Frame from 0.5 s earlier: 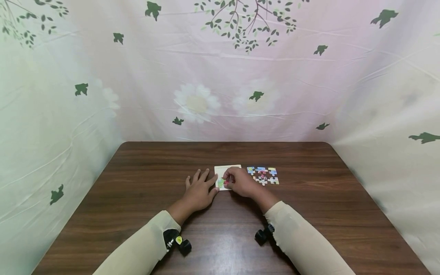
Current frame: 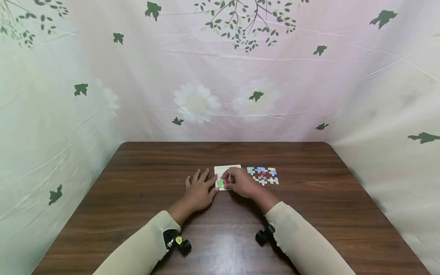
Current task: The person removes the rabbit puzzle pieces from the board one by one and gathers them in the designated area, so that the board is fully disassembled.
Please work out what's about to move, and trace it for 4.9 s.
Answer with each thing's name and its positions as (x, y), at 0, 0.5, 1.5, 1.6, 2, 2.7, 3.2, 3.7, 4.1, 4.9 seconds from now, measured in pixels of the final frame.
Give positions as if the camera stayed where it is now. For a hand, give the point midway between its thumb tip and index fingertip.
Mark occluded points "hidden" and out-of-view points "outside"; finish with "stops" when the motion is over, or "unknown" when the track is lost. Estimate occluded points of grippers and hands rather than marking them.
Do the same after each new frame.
green corner puzzle piece: (220, 183) (220, 183) (233, 183) (236, 183) (242, 185) (250, 187) (253, 187) stops
right hand: (226, 185) (226, 185) (239, 185) (242, 185) (249, 188) (256, 190) (260, 190) (259, 191) (259, 192) (257, 189)

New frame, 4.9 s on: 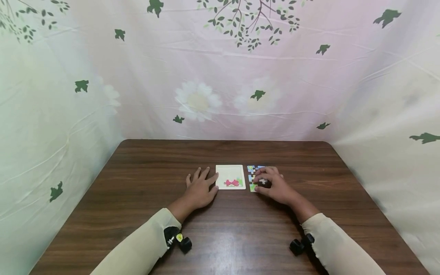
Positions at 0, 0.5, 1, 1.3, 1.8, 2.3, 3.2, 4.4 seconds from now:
pink-red puzzle piece: (229, 183) (229, 183) (229, 183) (229, 183) (229, 184) (230, 184) (229, 183) (243, 189)
right hand: (258, 188) (250, 184) (239, 182) (236, 182) (234, 186) (235, 188) (235, 186) (250, 188)

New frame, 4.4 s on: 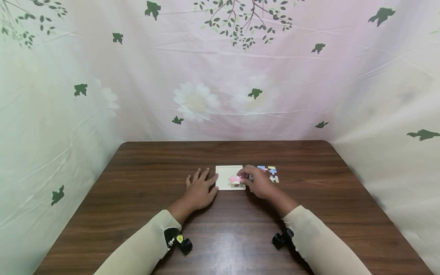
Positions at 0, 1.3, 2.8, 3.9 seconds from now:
pink-red puzzle piece: (234, 180) (264, 180) (260, 183) (260, 183)
right hand: (241, 180) (274, 181) (270, 182) (257, 175)

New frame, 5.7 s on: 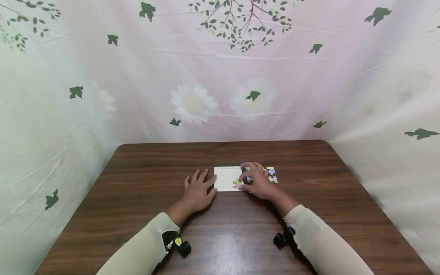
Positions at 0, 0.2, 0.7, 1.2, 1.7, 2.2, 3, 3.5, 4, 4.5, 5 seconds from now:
green and red corner puzzle piece: (237, 184) (237, 185) (238, 184) (236, 183) (237, 182) (237, 181) (239, 180) (242, 179) (253, 179) (273, 182) (277, 185)
right hand: (243, 187) (243, 187) (243, 186) (242, 186) (242, 185) (243, 184) (244, 181) (248, 181) (259, 182) (277, 183) (285, 187)

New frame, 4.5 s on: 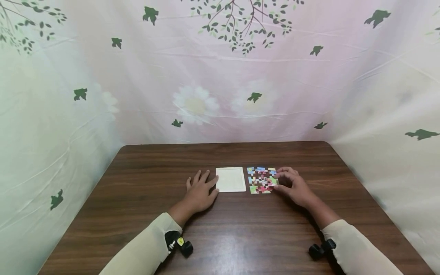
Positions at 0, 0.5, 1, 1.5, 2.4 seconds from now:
right hand: (278, 184) (286, 188) (285, 190) stops

